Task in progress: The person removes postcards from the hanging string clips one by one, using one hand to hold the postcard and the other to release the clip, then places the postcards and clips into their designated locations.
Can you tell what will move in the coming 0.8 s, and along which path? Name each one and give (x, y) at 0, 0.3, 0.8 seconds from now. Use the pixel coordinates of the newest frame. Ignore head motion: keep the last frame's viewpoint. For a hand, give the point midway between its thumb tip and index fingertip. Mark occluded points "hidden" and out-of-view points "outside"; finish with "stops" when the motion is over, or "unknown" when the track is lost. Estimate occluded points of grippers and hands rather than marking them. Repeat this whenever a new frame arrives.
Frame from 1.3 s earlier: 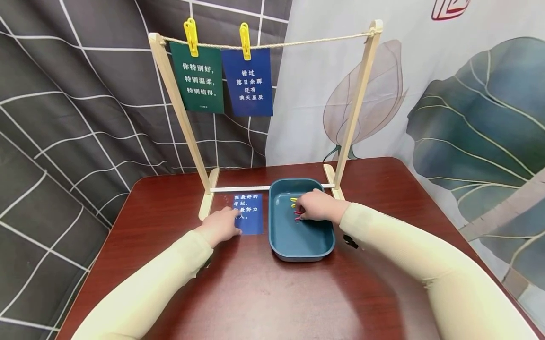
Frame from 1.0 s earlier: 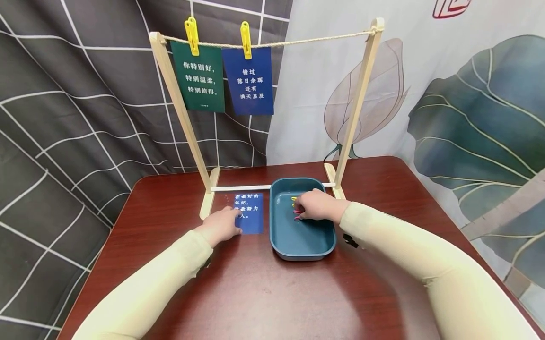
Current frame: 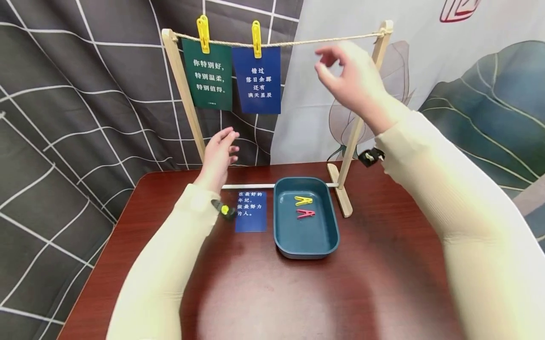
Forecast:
left hand: (238, 131) (243, 112) (254, 109)
right hand: (319, 58) (285, 21) (258, 22)

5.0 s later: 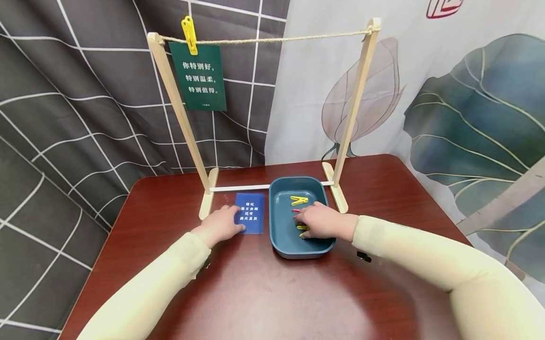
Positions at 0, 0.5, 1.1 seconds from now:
left hand: (245, 218) (227, 163) (206, 117)
right hand: (302, 231) (287, 140) (219, 25)

